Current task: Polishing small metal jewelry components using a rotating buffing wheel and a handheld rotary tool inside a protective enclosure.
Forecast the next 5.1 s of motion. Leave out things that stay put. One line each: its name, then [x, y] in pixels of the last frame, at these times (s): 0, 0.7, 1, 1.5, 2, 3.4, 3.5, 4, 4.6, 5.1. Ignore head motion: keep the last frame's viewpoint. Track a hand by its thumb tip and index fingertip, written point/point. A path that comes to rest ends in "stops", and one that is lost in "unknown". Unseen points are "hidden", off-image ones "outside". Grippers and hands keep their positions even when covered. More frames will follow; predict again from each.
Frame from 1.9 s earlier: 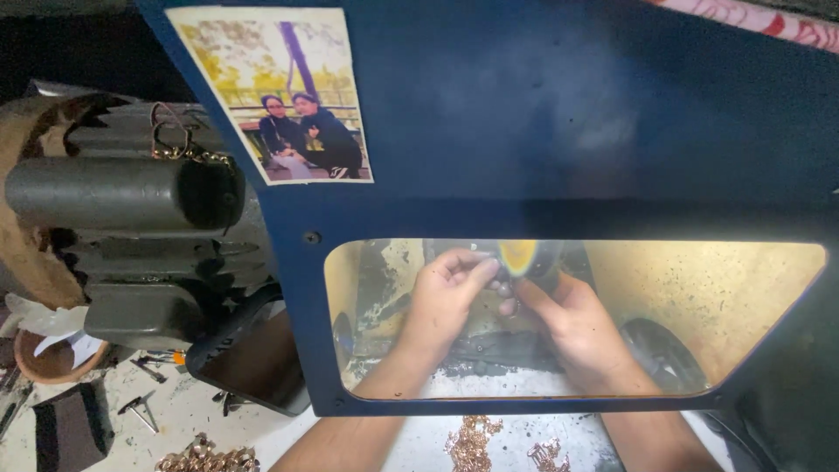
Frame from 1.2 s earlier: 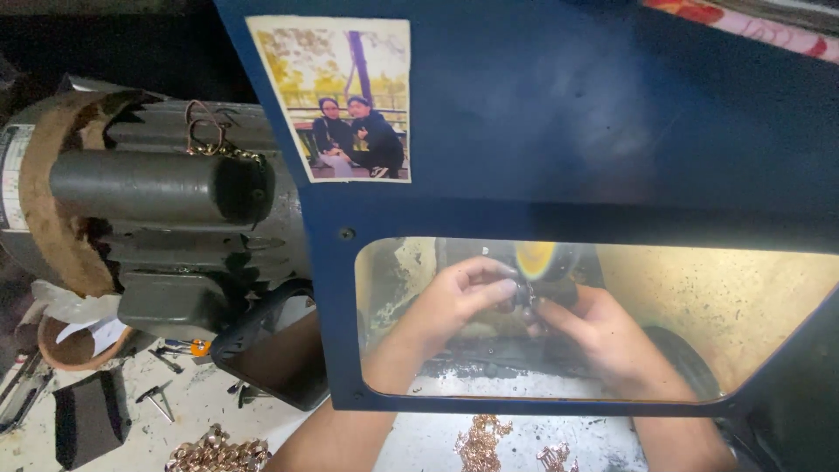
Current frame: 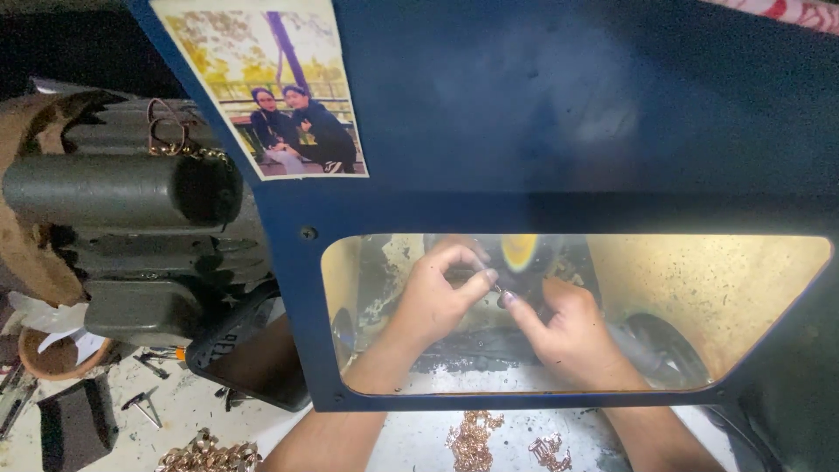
black cylindrical holder: hidden hidden hidden hidden [505, 287] [525, 343] [523, 347] [573, 419] [580, 434] [580, 434]
small metal jewelry link: [499, 288] [511, 274] [513, 276] [517, 280] [520, 284] [507, 355] hidden hidden hidden [510, 358]
left hand: [496, 271]/[488, 270] [506, 274]/[504, 264] [498, 264]/[497, 259] [491, 264]/[489, 260] [493, 282]/[490, 277] [494, 332]/[502, 326] [486, 339]/[495, 333] [481, 371]/[477, 363] [476, 363]/[492, 358] [486, 369]/[500, 356]
right hand: [499, 288]/[510, 309] [529, 276]/[515, 292] [520, 272]/[512, 290] [518, 275]/[495, 276] [525, 293]/[519, 315] [500, 353]/[504, 364] [509, 354]/[505, 357] [590, 388]/[576, 408] [533, 325]/[541, 317] [532, 359]/[518, 352]

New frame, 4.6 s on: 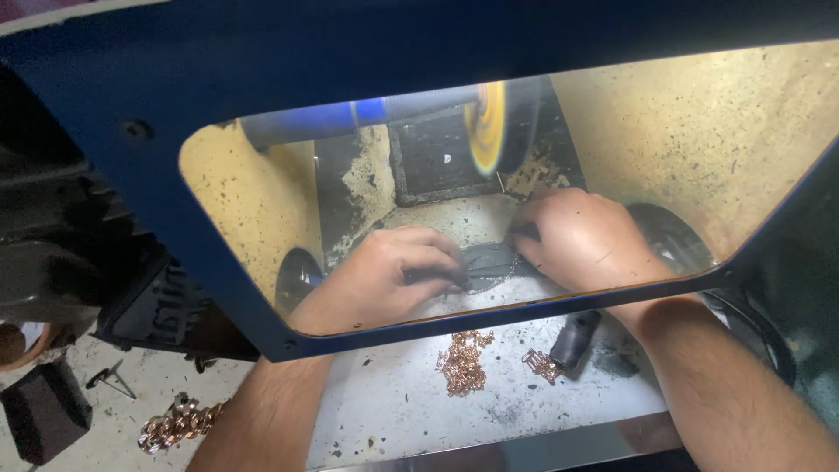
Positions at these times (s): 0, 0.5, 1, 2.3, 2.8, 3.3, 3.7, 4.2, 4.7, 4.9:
small metal jewelry link: hidden [491, 273] [493, 278] [486, 262] [486, 256] [486, 254] [487, 252] [483, 232] [480, 224] [488, 223]
left hand: [454, 285]/[470, 276] [464, 289]/[478, 273] [473, 282]/[481, 257] [470, 261]/[463, 245] [472, 255]/[461, 248] [470, 253]/[462, 251] [469, 251]/[462, 250] [470, 233]/[455, 241] [466, 226]/[447, 228] [478, 231]/[454, 221]
right hand: [515, 236]/[524, 227] [516, 272]/[501, 266] [510, 276]/[497, 278] [497, 261]/[487, 251] [494, 254]/[489, 247] [495, 249]/[489, 244] [496, 248]/[489, 243] [493, 239]/[487, 219] [493, 228]/[484, 224] [498, 227]/[493, 219]

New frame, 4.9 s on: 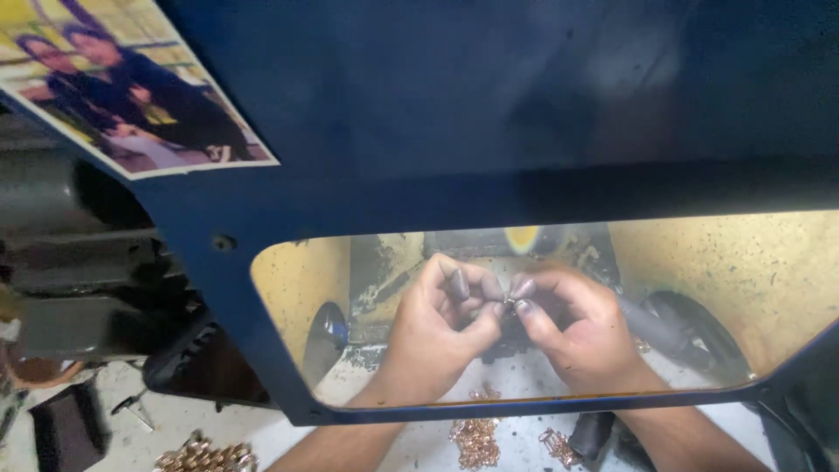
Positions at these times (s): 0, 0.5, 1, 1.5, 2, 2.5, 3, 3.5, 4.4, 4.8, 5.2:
left hand: [500, 311]/[477, 300] [497, 306]/[464, 295] [494, 313]/[463, 292] [494, 314]/[464, 281] [495, 315]/[462, 277] [492, 315]/[458, 274] [496, 311]/[459, 283] [495, 313]/[454, 280] [499, 316]/[462, 289] [494, 311]/[456, 281] [497, 312]/[457, 283]

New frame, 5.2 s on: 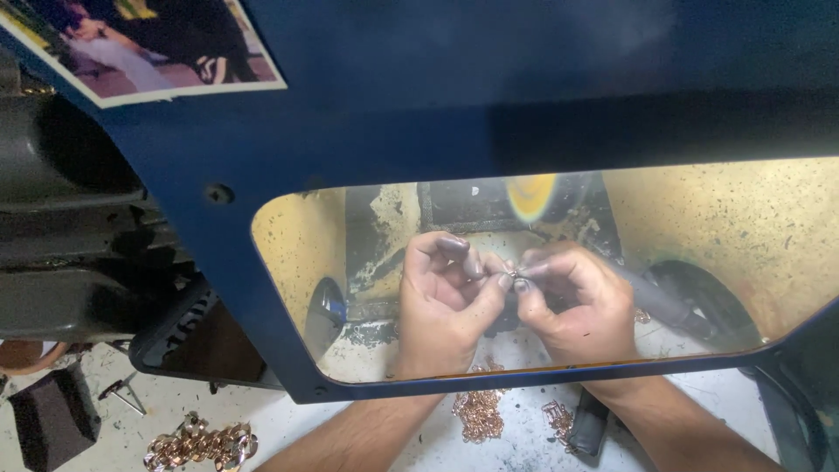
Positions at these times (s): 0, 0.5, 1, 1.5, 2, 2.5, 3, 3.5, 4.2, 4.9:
left hand: [506, 281]/[464, 251] [501, 280]/[463, 249] [502, 280]/[464, 250] [506, 287]/[480, 254] [515, 295]/[511, 269] [508, 287]/[496, 253] [521, 291]/[519, 267] [510, 301]/[526, 288] [506, 285]/[511, 276] [500, 286]/[501, 281]
right hand: [521, 275]/[528, 273] [526, 271]/[526, 268] [520, 270]/[524, 267] [517, 286]/[523, 273] [520, 302]/[514, 281] [519, 284]/[513, 271] [525, 283]/[508, 291] [528, 286]/[516, 278] [527, 283]/[528, 277] [528, 288]/[527, 281]

